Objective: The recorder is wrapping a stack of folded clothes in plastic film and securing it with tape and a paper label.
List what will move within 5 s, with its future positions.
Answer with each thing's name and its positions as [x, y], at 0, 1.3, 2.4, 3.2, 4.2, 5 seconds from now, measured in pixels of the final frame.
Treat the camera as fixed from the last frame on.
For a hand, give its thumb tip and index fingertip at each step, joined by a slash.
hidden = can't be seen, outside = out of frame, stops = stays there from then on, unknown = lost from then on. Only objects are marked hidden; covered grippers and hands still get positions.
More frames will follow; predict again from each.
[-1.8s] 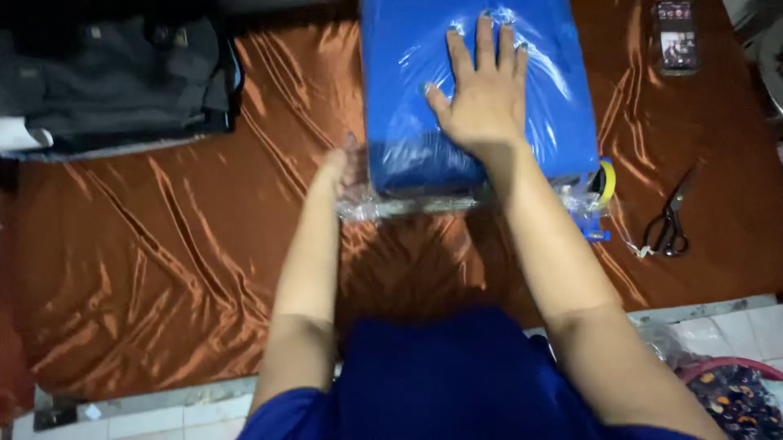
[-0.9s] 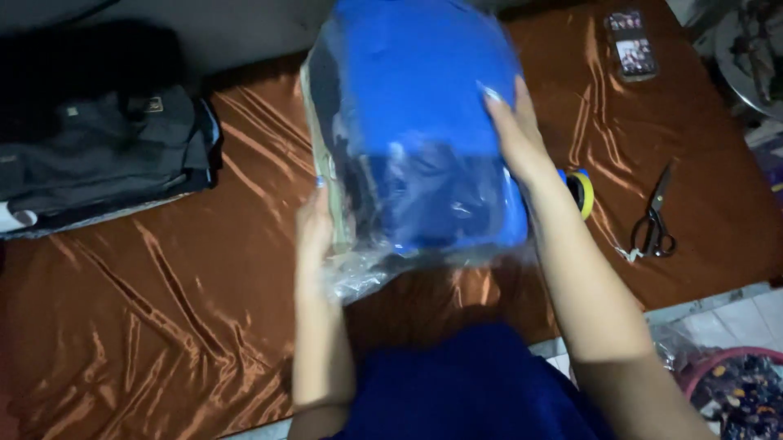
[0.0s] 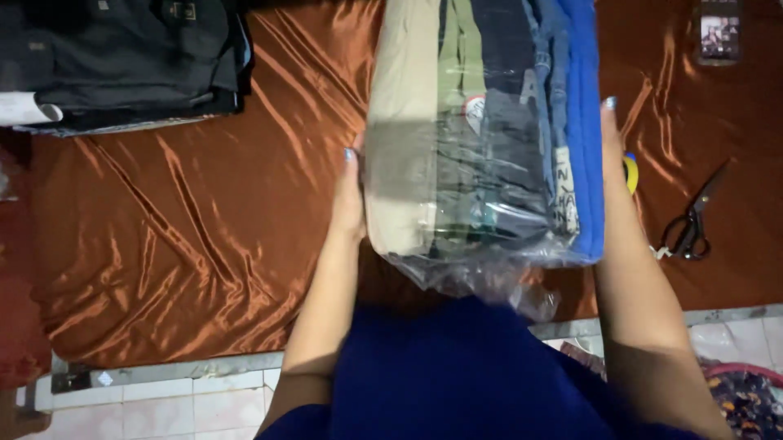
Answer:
plastic-wrapped stack of folded clothes: [483, 134] [412, 107] [404, 116] [451, 133] [433, 132] [424, 133]
black-handled scissors: [696, 214] hidden hidden [678, 206] hidden hidden
white paper label: hidden [550, 25] [521, 69] [559, 155] hidden hidden
left hand: [350, 154]/[370, 128] [476, 289]/[508, 270] [402, 229]/[389, 174] [554, 302]/[573, 249] [396, 143]/[406, 127] [390, 165]/[405, 137]
right hand: [605, 108]/[571, 113] [657, 144]/[655, 135] [596, 141]/[598, 122] [666, 216]/[687, 236] unknown

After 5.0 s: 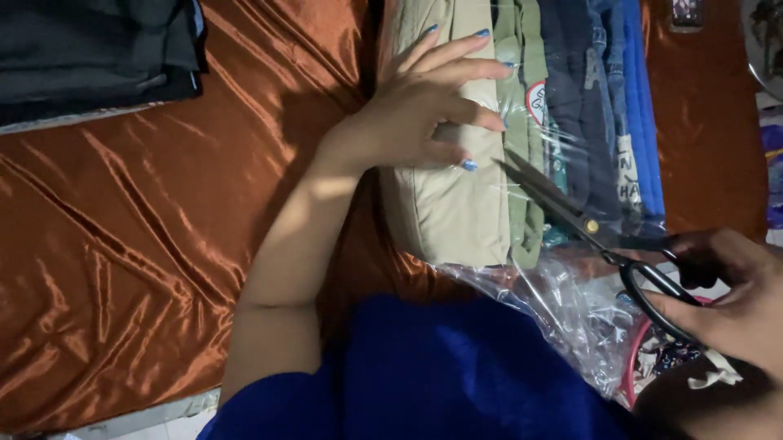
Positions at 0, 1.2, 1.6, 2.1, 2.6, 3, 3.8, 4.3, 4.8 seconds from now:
plastic-wrapped stack of folded clothes: [524, 128] [506, 122] [508, 121] [509, 123] [508, 126] [507, 128] [510, 128] stops
black-handled scissors: hidden [588, 227] [590, 225] [586, 224] [568, 227] [545, 233] [570, 223] [563, 226] [552, 223]
left hand: [470, 165]/[494, 131] [475, 138]/[472, 138] [477, 137]/[472, 137] [475, 137]/[472, 135] [475, 139]/[472, 130] [467, 139]/[464, 129] [453, 143]/[468, 134] [460, 174]/[474, 159] [461, 164]/[464, 158]

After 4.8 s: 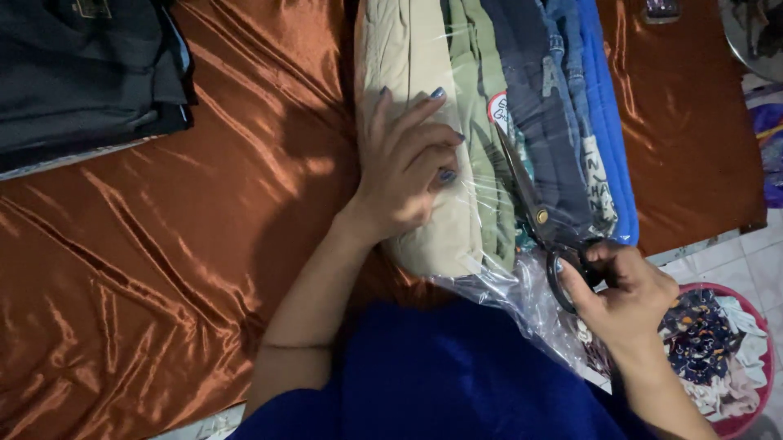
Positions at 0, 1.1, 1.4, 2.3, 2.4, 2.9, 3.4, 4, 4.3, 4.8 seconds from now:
black-handled scissors: [544, 222] [508, 136] [508, 135] [501, 136] [499, 139] [504, 134] [504, 138] stops
left hand: [446, 173]/[447, 168] [447, 177]/[451, 169] [443, 190]/[448, 175] [443, 187]/[449, 178] [441, 190]/[446, 180] [448, 185]/[457, 162] [465, 181]/[456, 170] [463, 192]/[467, 156] [453, 214]/[457, 186] [496, 252]/[466, 164]
right hand: [568, 261]/[599, 258] [535, 182]/[570, 184] [536, 183]/[570, 185] [529, 183]/[566, 183] [529, 184]/[565, 183] [532, 183]/[568, 183] [532, 187]/[567, 186] stops

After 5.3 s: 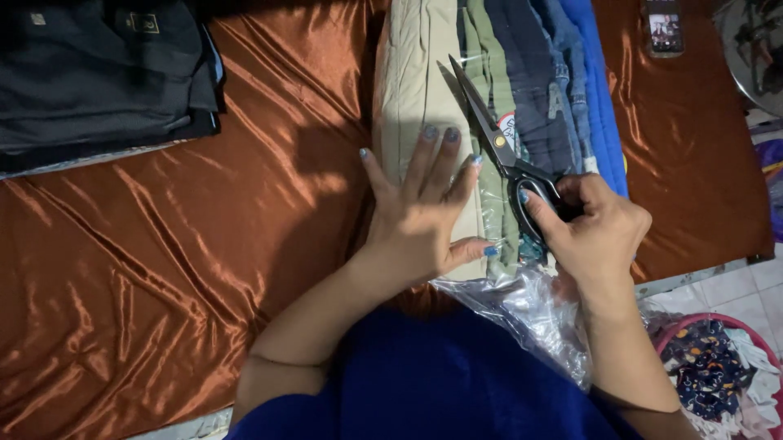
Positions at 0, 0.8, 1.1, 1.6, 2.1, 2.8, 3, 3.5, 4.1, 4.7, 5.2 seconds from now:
plastic-wrapped stack of folded clothes: [499, 139] [496, 140] [496, 141] [498, 142] [497, 144] [500, 146] [500, 147] [501, 145] [504, 147] [486, 145] [463, 149]
black-handled scissors: [504, 149] [504, 148] [502, 149] [502, 152] [499, 153] [501, 154] [501, 153] [506, 150] [499, 157] [512, 157] [580, 150]
left hand: [487, 249]/[469, 164] [502, 242]/[473, 149] [506, 240]/[464, 148] [484, 224]/[459, 180] [469, 230]/[465, 178] [506, 248]/[469, 154] [505, 246]/[471, 155] [510, 238]/[473, 145] [516, 231]/[457, 153] [477, 273]/[457, 215] [431, 218]/[430, 200]
right hand: [529, 195]/[564, 195] [530, 192]/[565, 192] [529, 194]/[564, 193] [529, 195]/[565, 196] [525, 198]/[563, 196] [526, 198]/[563, 197] [526, 198]/[562, 197] [530, 194]/[565, 199] [525, 202]/[562, 198] [538, 200]/[569, 202] [602, 199]/[627, 210]

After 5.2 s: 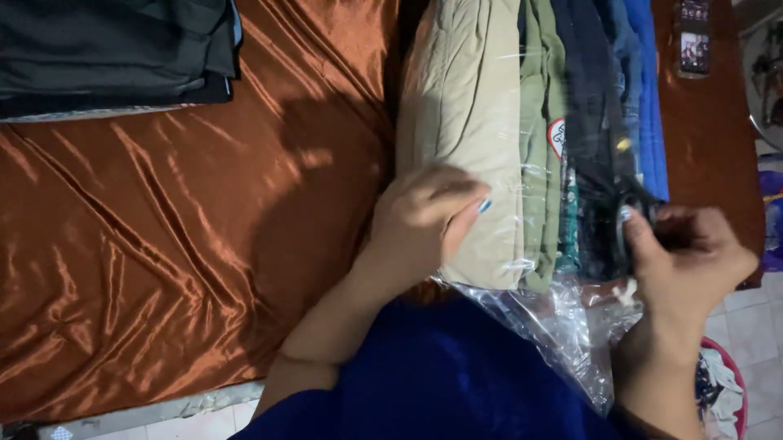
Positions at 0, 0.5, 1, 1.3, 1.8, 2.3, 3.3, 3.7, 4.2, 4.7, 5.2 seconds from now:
plastic-wrapped stack of folded clothes: [532, 144] [540, 150] [549, 146] [555, 144] [559, 140] [549, 137] [542, 131] [542, 131] [534, 128] stops
black-handled scissors: [626, 161] [579, 261] [544, 253] [535, 240] [519, 228] [515, 229] [509, 224] [510, 228] [518, 242] [497, 249] [495, 243]
left hand: [482, 211]/[485, 192] [492, 160]/[498, 156] [489, 153]/[502, 138] [493, 151]/[507, 134] [495, 144]/[505, 133] [492, 142]/[501, 134] [498, 137]/[495, 136] [494, 141]/[495, 137] [489, 142]/[493, 133] stops
right hand: [640, 214]/[662, 228] [624, 310]/[648, 306] [578, 303]/[609, 304] [562, 289]/[595, 292] [535, 272]/[569, 279] [531, 282]/[564, 290] [521, 273]/[553, 283] [518, 277]/[554, 285] [526, 284]/[524, 302] [502, 290]/[476, 313] [492, 280]/[465, 300]

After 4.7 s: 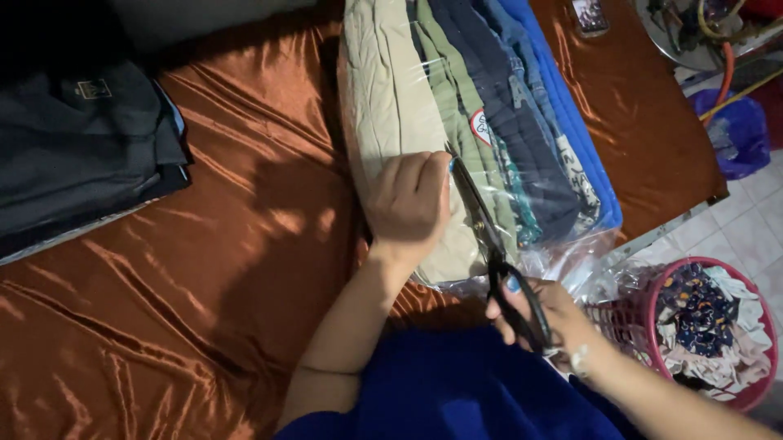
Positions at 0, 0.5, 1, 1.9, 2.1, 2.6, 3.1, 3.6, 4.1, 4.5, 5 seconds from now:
plastic-wrapped stack of folded clothes: [475, 139] [471, 139] [469, 138] [478, 138] [477, 135] [476, 134] [479, 135] [479, 135] [488, 149] [500, 149] [524, 150]
black-handled scissors: [489, 247] [485, 242] [482, 244] [481, 245] [481, 239] [480, 238] [483, 237] [495, 259] [573, 297] [665, 180] [532, 234]
left hand: [441, 165]/[443, 157] [441, 167]/[444, 158] [443, 168]/[446, 156] [444, 165]/[443, 157] [445, 166]/[444, 156] [446, 171]/[443, 158] [415, 175]/[417, 161] [401, 188]/[400, 172] [452, 220]/[453, 189] [476, 218]/[449, 161] [505, 219]/[456, 153]
right hand: [507, 282]/[493, 312] [495, 277]/[479, 304] [490, 285]/[480, 305] [489, 284]/[484, 308] [488, 277]/[479, 302] [492, 275]/[481, 302] [494, 274]/[485, 301] [515, 299]/[506, 328] [606, 331]/[597, 336] [636, 224]/[618, 235] [536, 226]/[528, 236]

